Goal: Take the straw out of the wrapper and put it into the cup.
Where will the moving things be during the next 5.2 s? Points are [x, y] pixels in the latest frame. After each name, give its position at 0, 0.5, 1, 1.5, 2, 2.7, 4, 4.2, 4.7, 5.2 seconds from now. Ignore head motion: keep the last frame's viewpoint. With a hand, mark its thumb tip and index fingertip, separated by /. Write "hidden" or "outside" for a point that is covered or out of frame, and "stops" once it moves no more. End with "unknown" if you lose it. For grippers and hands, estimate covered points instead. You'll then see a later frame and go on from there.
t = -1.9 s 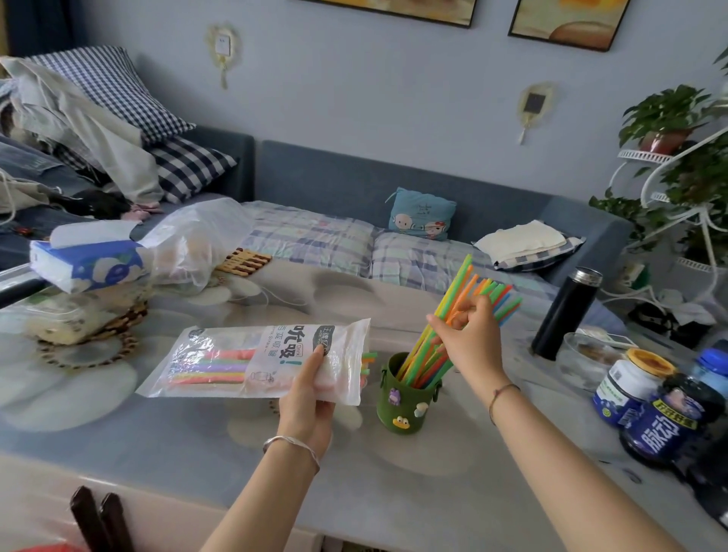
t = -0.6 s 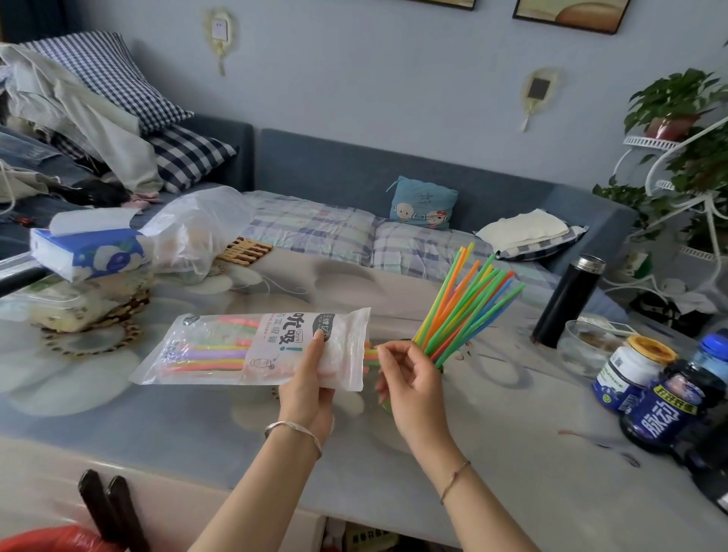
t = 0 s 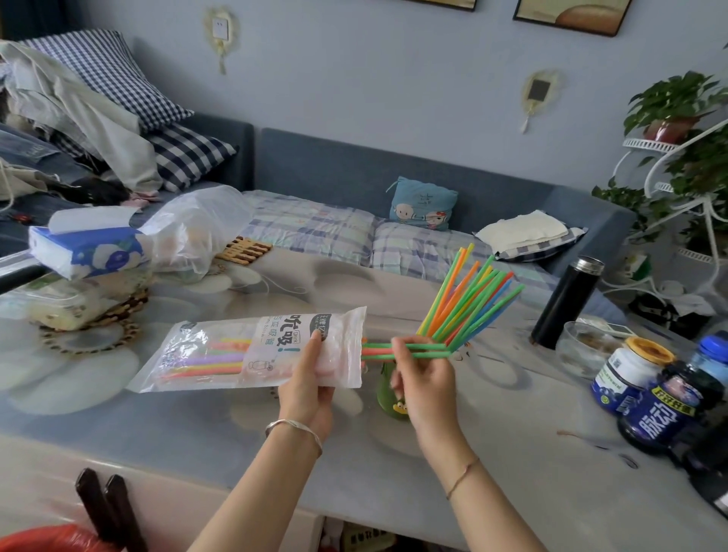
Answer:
clear printed plastic straw wrapper: [256, 352] [265, 353] [268, 356] [258, 360] [258, 357] [260, 356] [244, 295] [239, 302] [243, 342] [252, 348]
bunch of green and pink straws: [392, 352] [417, 356] [445, 351] [525, 310] [459, 310] [433, 311] hidden hidden hidden hidden
bunch of pink, orange, yellow and green straws: hidden hidden hidden hidden hidden hidden [376, 379] [374, 370] [391, 355] [430, 348]
left hand: [322, 335]/[323, 331] [328, 337]/[330, 337] [334, 342]/[329, 341] [323, 343]/[320, 342] [324, 342]/[321, 340] [325, 341]/[323, 340] [343, 341]/[326, 328] [336, 342]/[324, 332] [318, 336]/[306, 327] [317, 337]/[308, 332]
right hand: [396, 340]/[394, 352] [393, 336]/[392, 352] [401, 326]/[392, 343] [485, 287]/[469, 318] [408, 327]/[417, 339] [413, 303]/[435, 328] [384, 354]/[364, 348] [374, 358]/[365, 364] [397, 333]/[397, 338] [437, 328]/[433, 349]

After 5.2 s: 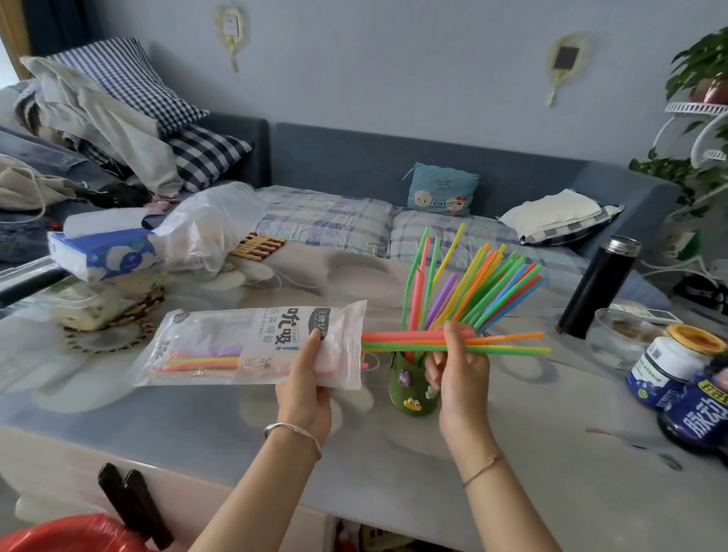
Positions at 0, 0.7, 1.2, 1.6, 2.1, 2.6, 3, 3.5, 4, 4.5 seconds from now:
clear printed plastic straw wrapper: [256, 345] [278, 356] [274, 355] [275, 354] [276, 355] [275, 354] [263, 353] [258, 351] [259, 263] [230, 303]
bunch of pink, orange, yellow and green straws: [438, 343] [511, 325] [576, 293] [473, 300] [459, 312] hidden hidden hidden hidden hidden
left hand: [321, 333]/[314, 327] [343, 344]/[340, 344] [340, 345]/[335, 343] [341, 345]/[337, 342] [343, 345]/[338, 343] [341, 344]/[336, 342] [331, 341]/[322, 339] [325, 338]/[319, 337] [356, 342]/[343, 331] [330, 329]/[314, 323]
right hand: [446, 321]/[441, 343] [476, 309]/[450, 326] [517, 288]/[495, 316] [431, 323]/[453, 354] [426, 323]/[446, 349] [428, 333]/[447, 337] [425, 336]/[428, 341] [420, 339]/[414, 328] [394, 366]/[366, 355] [371, 355]/[363, 365]

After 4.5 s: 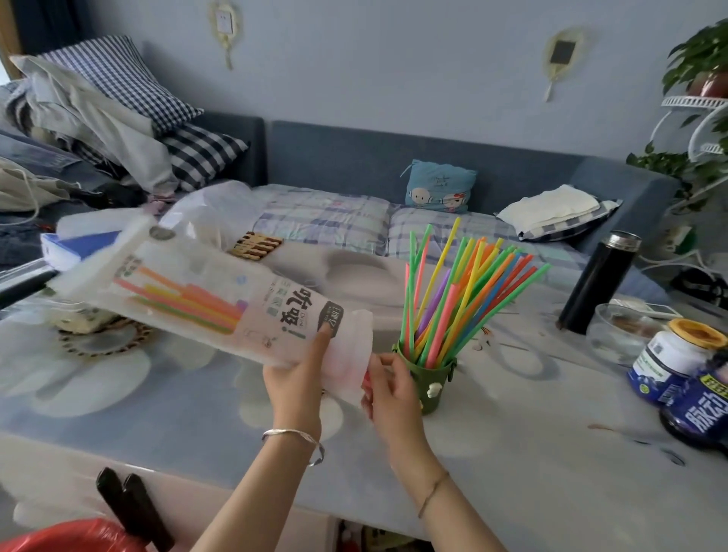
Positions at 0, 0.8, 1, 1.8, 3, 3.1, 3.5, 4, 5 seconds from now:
clear printed plastic straw wrapper: [227, 304] [248, 355] [254, 350] [279, 354] [268, 355] [268, 356] [265, 354] [240, 305] [227, 347]
bunch of purple and coral straws: [367, 379] [436, 343] [443, 344] [487, 334] [459, 300] [445, 298] hidden hidden hidden
left hand: [330, 329]/[313, 323] [315, 330]/[310, 329] [326, 338]/[317, 332] [351, 351]/[341, 342] [342, 346]/[331, 340] [343, 345]/[333, 341] [340, 340]/[328, 338] [331, 344]/[319, 336] [306, 331]/[292, 328]
right hand: [372, 354]/[364, 365] [450, 323]/[440, 351] [457, 321]/[435, 350] [467, 317]/[441, 336] [423, 323]/[437, 343] [427, 315]/[433, 329] [439, 316]/[447, 326] [384, 364]/[359, 366] [426, 323]/[421, 343]

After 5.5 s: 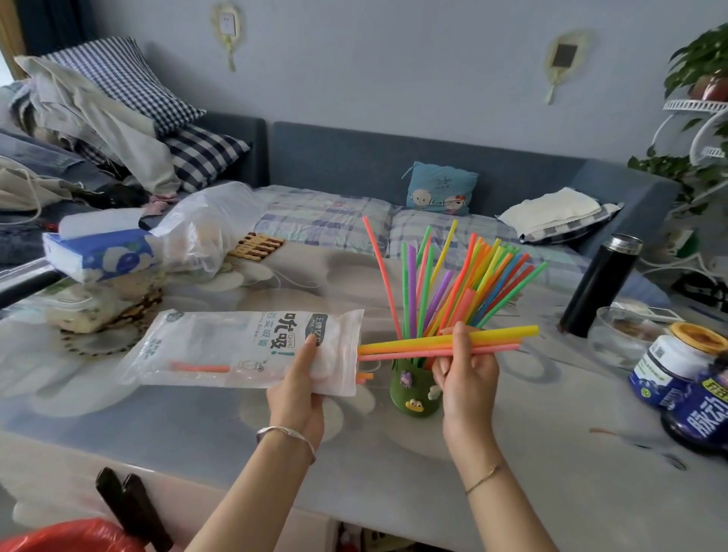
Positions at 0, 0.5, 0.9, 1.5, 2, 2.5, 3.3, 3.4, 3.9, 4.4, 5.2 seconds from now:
clear printed plastic straw wrapper: [247, 349] [276, 350] [277, 358] [273, 361] [273, 361] [271, 361] [269, 361] [269, 361] [249, 345] [277, 270] [212, 337]
bunch of yellow, orange and pink straws: [438, 344] [455, 354] [484, 353] [568, 325] [507, 309] [468, 312] [443, 309] hidden hidden hidden hidden
bunch of green, orange and pink straws: [271, 372] [295, 375] [299, 381] [296, 383] [295, 382] [293, 381] [292, 382] [292, 381] [274, 369] [307, 335] [376, 345]
left hand: [317, 338]/[307, 335] [347, 347]/[337, 337] [347, 353]/[335, 347] [347, 354]/[338, 351] [346, 352]/[336, 347] [342, 351]/[329, 348] [342, 352]/[330, 350] [343, 352]/[331, 350] [328, 339]/[314, 335] [349, 339]/[326, 329] [251, 330]/[259, 338]
right hand: [457, 323]/[443, 345] [420, 334]/[399, 351] [459, 327]/[424, 351] [511, 302]/[485, 327] [448, 317]/[443, 343] [433, 313]/[437, 328] [440, 344]/[424, 347] [434, 350]/[405, 335] [409, 337]/[390, 329] [353, 392]/[336, 386] [424, 331]/[426, 355]

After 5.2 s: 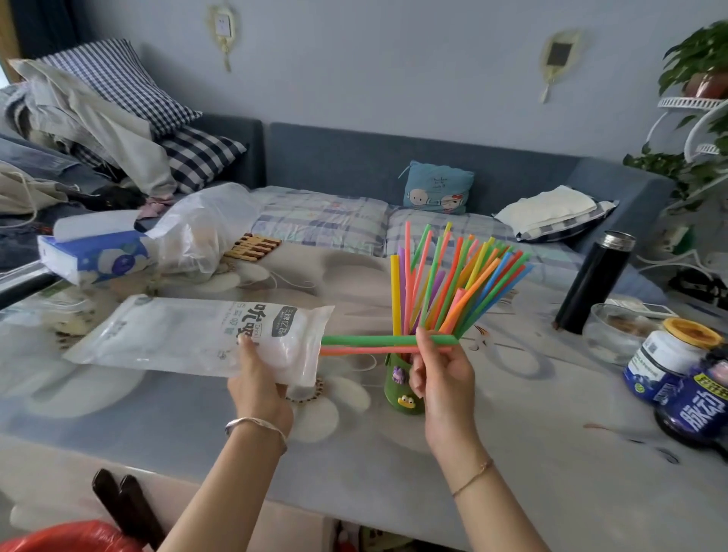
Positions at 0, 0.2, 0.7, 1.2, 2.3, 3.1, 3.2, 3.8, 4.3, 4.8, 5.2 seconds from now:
clear printed plastic straw wrapper: [207, 337] [246, 340] [253, 342] [239, 347] [236, 354] [247, 352] [247, 352] [248, 352] [255, 352] [256, 351] [261, 344]
bunch of green, orange and pink straws: [370, 344] [389, 353] [441, 345] [456, 348] [517, 310] [454, 299] [450, 299] hidden hidden hidden hidden
large bundle of multicolored straws: [444, 297] [444, 297] [444, 297] [444, 297] [444, 297] [444, 297] [444, 297] [444, 297] [424, 286] [434, 281] [431, 295]
left hand: [245, 330]/[254, 338] [281, 339]/[289, 337] [277, 334]/[294, 334] [272, 343]/[282, 339] [269, 350]/[284, 354] [280, 349]/[292, 351] [280, 348]/[291, 352] [280, 348]/[291, 353] [285, 346]/[296, 347] [283, 346]/[293, 344] [289, 341]/[303, 341]
right hand: [417, 329]/[419, 352] [406, 332]/[394, 353] [455, 323]/[443, 352] [448, 325]/[430, 342] [450, 310]/[442, 325] [412, 320]/[429, 339] [409, 322]/[426, 340] [411, 322]/[474, 293] [376, 328]/[465, 278] [404, 319]/[436, 290] [400, 334]/[439, 300]

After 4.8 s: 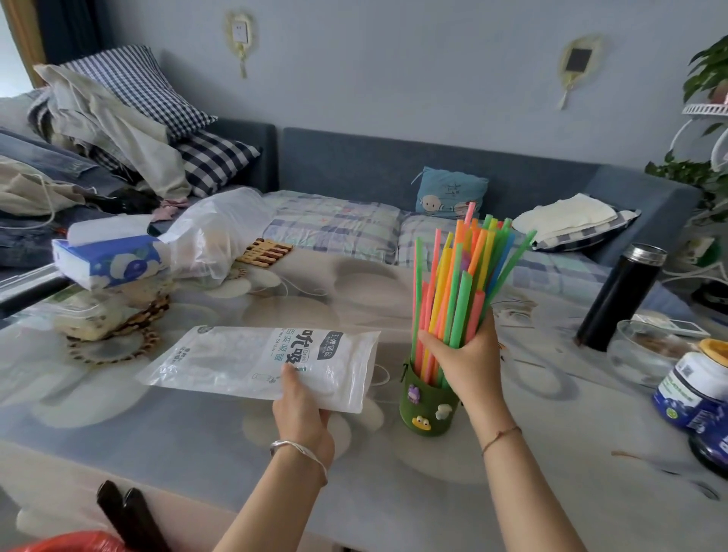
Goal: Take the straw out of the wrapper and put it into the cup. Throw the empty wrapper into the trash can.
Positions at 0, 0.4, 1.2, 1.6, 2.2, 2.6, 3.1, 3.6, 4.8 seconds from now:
clear printed plastic straw wrapper: [266, 364] [272, 356] [298, 376] [289, 426] [139, 413] [29, 443] outside outside outside
large bundle of multicolored straws: [455, 296] [451, 310] stops
left hand: [295, 360]/[304, 357] [301, 354]/[315, 354] [307, 387]/[323, 376] [243, 427]/[280, 406] [72, 415]/[100, 387] outside/[9, 410] outside outside outside
right hand: [421, 334]/[456, 305] [417, 351]/[458, 315] [427, 388]/[432, 358] [321, 426]/[320, 362] [190, 446]/[219, 344] [51, 517]/[90, 351] [12, 519]/[47, 427] outside/[16, 513] [91, 476]/[95, 468]

